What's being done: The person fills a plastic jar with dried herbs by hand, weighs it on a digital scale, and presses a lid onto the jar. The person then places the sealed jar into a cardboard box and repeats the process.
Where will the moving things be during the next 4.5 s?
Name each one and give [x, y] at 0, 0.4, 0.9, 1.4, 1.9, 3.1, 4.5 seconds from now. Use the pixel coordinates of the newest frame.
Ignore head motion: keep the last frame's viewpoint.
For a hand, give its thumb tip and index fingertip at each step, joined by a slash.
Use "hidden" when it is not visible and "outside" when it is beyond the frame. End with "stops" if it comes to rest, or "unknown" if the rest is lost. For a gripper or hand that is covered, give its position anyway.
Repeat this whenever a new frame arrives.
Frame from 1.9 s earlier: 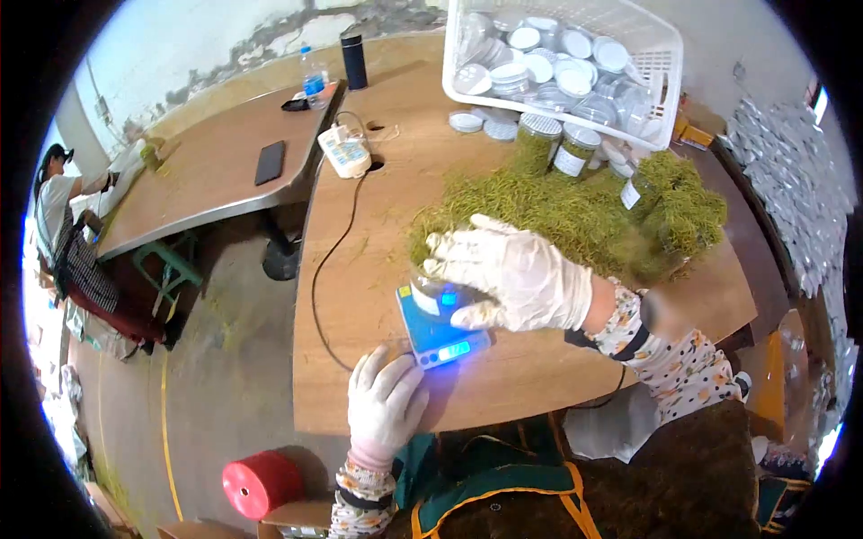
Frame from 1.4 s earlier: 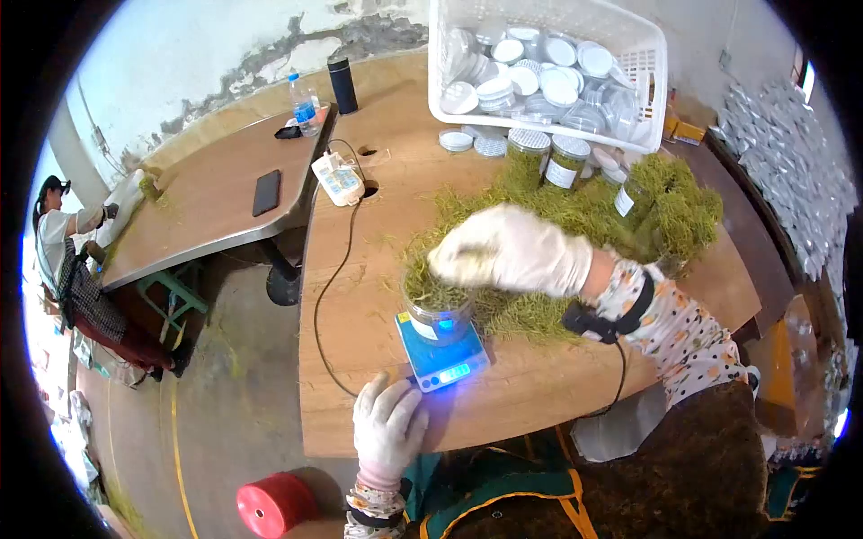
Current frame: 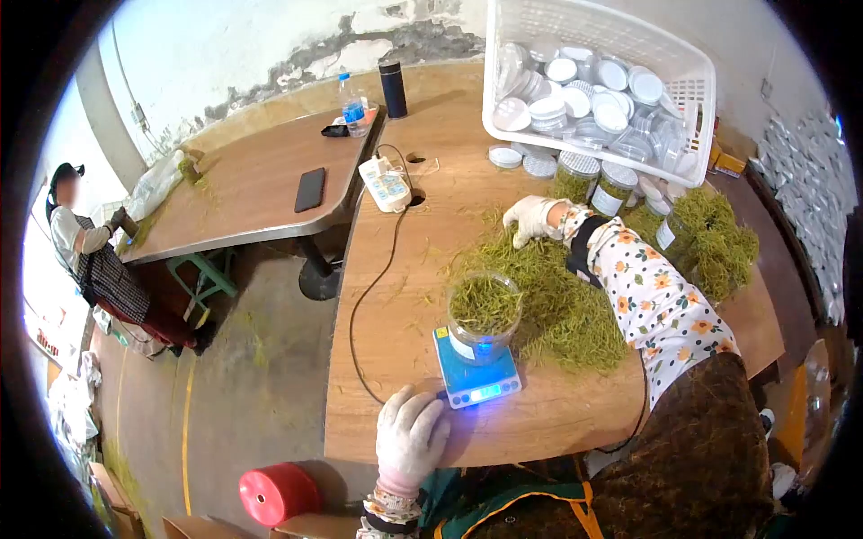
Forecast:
handful of dried herbs: hidden [548, 199] [483, 293] [457, 308] hidden hidden hidden
right hand: [520, 246]/[506, 223] [541, 195]/[534, 183] [485, 283]/[474, 266] [462, 304]/[458, 296] [529, 300]/[512, 244] [571, 260]/[564, 253] [485, 303]/[464, 291]

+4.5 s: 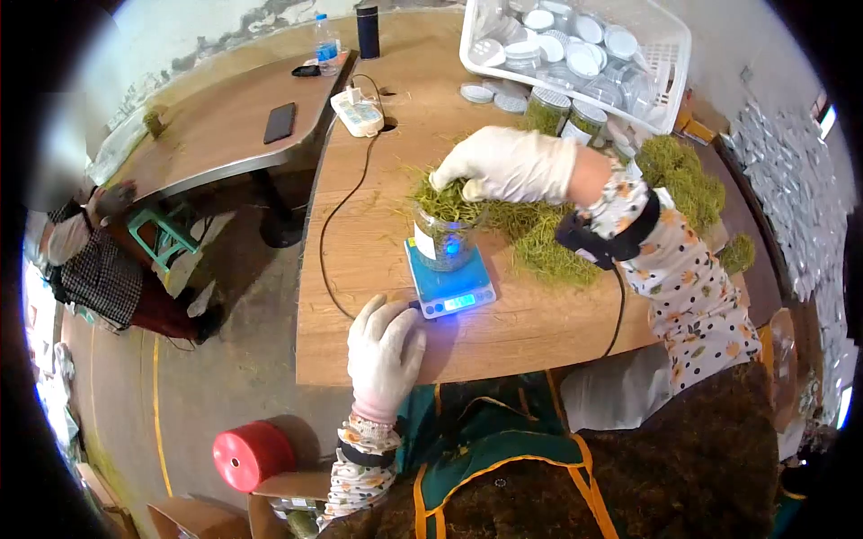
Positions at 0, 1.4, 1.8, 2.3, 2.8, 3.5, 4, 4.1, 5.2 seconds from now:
left hand: [415, 331]/[412, 309] [417, 322]/[412, 305] [416, 326]/[411, 307] [414, 329]/[408, 308] [415, 333]/[412, 310] [411, 330]/[407, 312] [413, 332]/[409, 313] [414, 331]/[411, 311] [547, 304]/[548, 306]
right hand: [466, 192]/[445, 182] [574, 204]/[567, 186] [577, 186]/[574, 174] [480, 128]/[469, 123] [573, 80]/[576, 79] [598, 149]/[601, 150] [594, 161]/[599, 160] [604, 166]/[606, 167] [552, 214]/[541, 124]

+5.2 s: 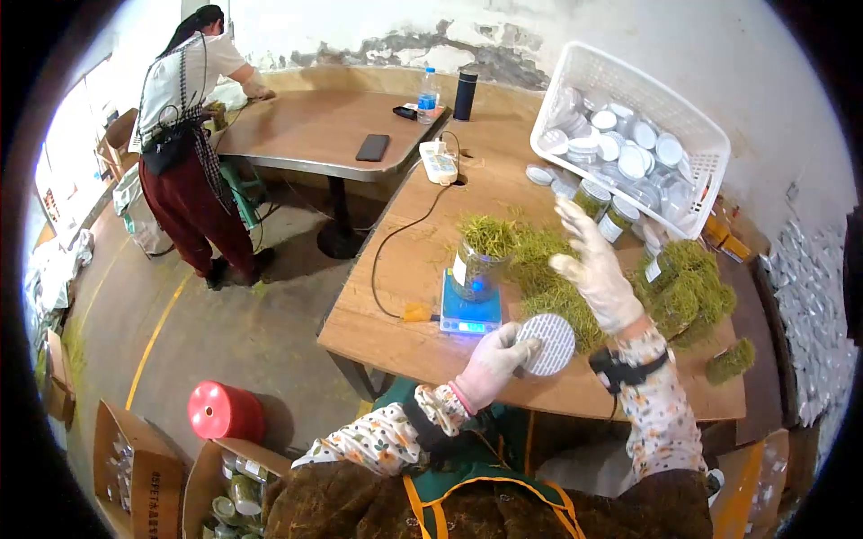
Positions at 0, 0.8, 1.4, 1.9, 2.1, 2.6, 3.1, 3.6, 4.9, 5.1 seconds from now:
clear plastic jar of herbs: [480, 265] [480, 265] [480, 265] [480, 265] [480, 265] [480, 265] [485, 247] [484, 262] [547, 281] [514, 277]
round jar lid: [545, 344] [470, 332] [461, 326] [465, 322] [470, 335] [552, 236] [491, 220] [487, 238] [550, 267] [564, 273]
left hand: [537, 335]/[538, 340] [456, 331]/[459, 337] [448, 326]/[450, 334] [452, 321]/[455, 323] [466, 322]/[470, 322] [470, 287]/[429, 246] [504, 262]/[468, 220] [488, 259]/[464, 236] [520, 328]/[546, 299] [495, 261]/[479, 229]
right hand: [549, 257]/[561, 199] [461, 239]/[451, 223] [467, 235]/[446, 230] [444, 261]/[435, 191] [469, 374]/[437, 301] [558, 213]/[537, 207] [477, 222]/[466, 205] [479, 253]/[463, 209] [577, 243]/[541, 240] [562, 280]/[543, 230]

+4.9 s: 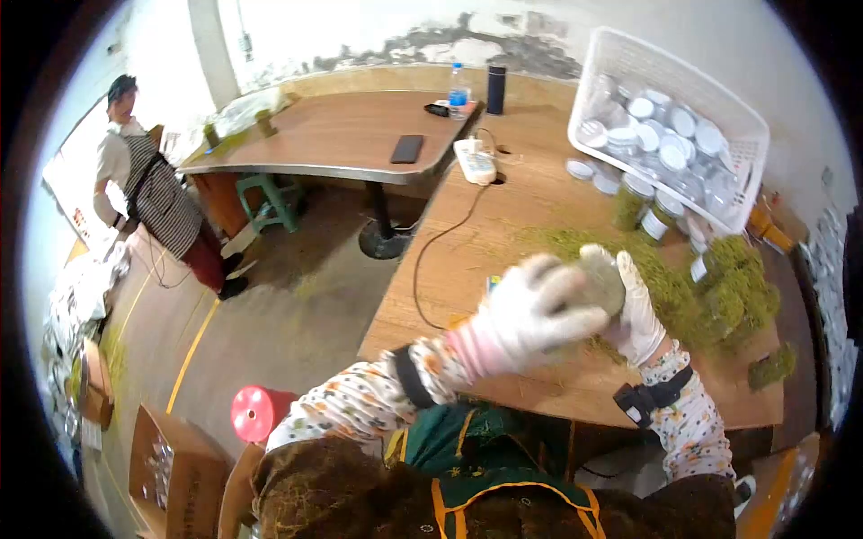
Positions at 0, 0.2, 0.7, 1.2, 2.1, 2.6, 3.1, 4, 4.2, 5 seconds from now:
clear plastic jar of herbs: [593, 290] [560, 290] [416, 360] hidden hidden hidden hidden hidden hidden hidden
round jar lid: [598, 281] [612, 289] [362, 393] hidden hidden hidden hidden hidden hidden hidden
white sack with black liner: hidden hidden hidden hidden [731, 499] [731, 499] [731, 499] [680, 513] [681, 516] [671, 510]
left hand: [566, 343]/[594, 315] [540, 277]/[523, 238] [398, 408]/[353, 356] [260, 465]/[236, 456] [458, 323]/[444, 299] unknown
right hand: [624, 249]/[587, 247] [610, 302]/[590, 243] [533, 352]/[523, 285] [624, 348]/[615, 299] [776, 379]/[800, 371] unknown

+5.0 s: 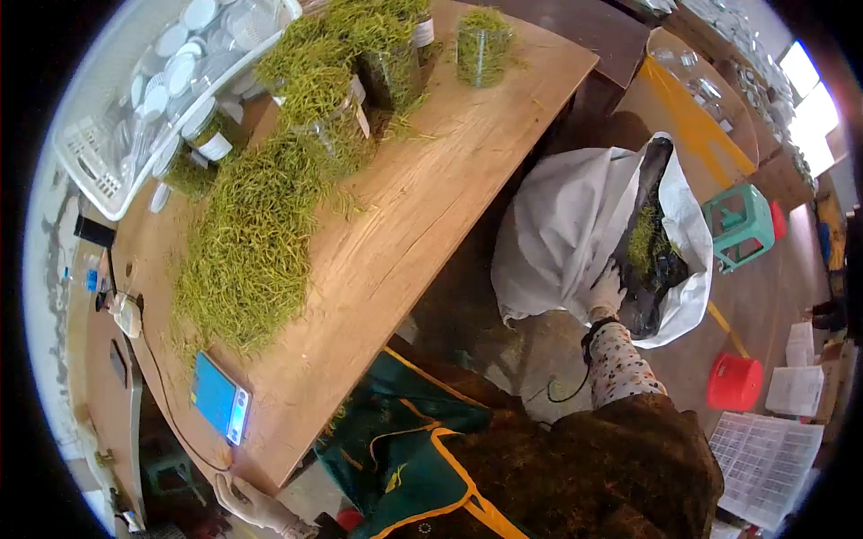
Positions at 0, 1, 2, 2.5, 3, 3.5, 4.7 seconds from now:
white sack with black liner: [600, 243] [560, 252] [567, 240] [553, 246] [544, 249] [521, 278] [473, 339]
right hand: [578, 286]/[611, 259] [481, 180]/[468, 178] [551, 138]/[567, 123] [532, 145]/[538, 148] [478, 297]/[467, 261] [480, 251]/[476, 225] [316, 147]/[313, 102]

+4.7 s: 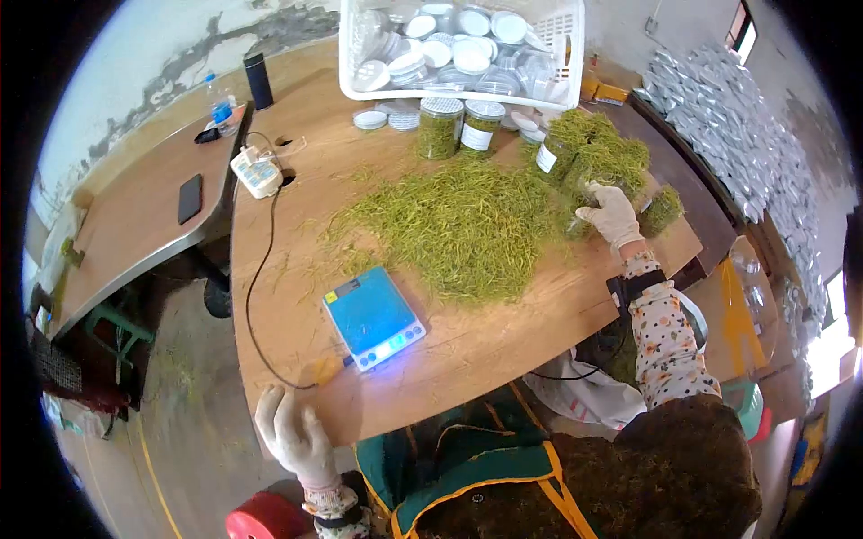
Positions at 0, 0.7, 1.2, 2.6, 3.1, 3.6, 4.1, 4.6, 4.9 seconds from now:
clear plastic jar of herbs: [589, 199] [356, 269] [354, 281] [354, 281] [354, 281] [354, 281] [349, 277] [334, 281] [339, 279]
handful of dried herbs: hidden hidden hidden hidden [513, 167] [470, 166] [341, 251] hidden hidden
left hand: [302, 408]/[288, 392] [305, 407]/[290, 393] [308, 406]/[294, 391] [301, 396]/[290, 384] [299, 393]/[290, 383] [369, 329]/[279, 295] [384, 274]/[277, 230] [370, 282]/[272, 224] [374, 280]/[277, 217]
right hand: [579, 211]/[587, 183] [376, 291]/[352, 245] [404, 282]/[383, 214] [511, 214]/[482, 160] [509, 174]/[503, 156] [465, 171]/[456, 144] [356, 256]/[326, 237] [325, 274]/[330, 263] [349, 271]/[335, 260]

